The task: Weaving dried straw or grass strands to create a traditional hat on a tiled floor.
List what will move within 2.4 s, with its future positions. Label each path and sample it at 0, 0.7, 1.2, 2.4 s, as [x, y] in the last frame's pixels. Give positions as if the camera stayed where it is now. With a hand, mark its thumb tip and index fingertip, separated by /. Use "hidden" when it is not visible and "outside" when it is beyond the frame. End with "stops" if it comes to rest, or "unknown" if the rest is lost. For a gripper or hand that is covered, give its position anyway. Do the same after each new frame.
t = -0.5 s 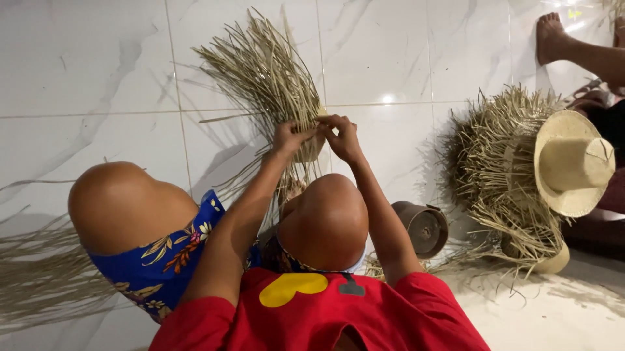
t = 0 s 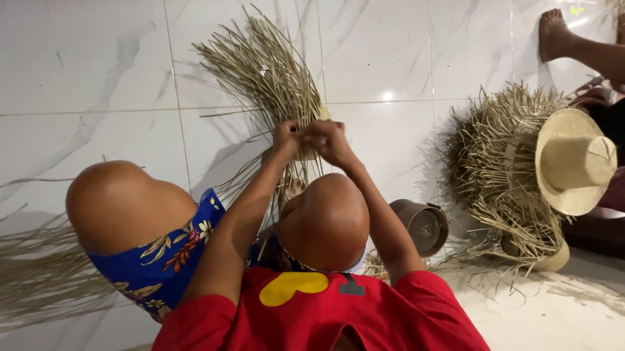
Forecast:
partly woven straw hat: [291, 105] [311, 74] [318, 80] [321, 85]
left hand: [310, 125]/[301, 134] [338, 94]/[314, 111] [309, 109]/[297, 104] [307, 117]/[306, 113]
right hand: [304, 142]/[304, 136] [330, 111]/[321, 124] [321, 112]/[316, 123] [336, 116]/[326, 125]

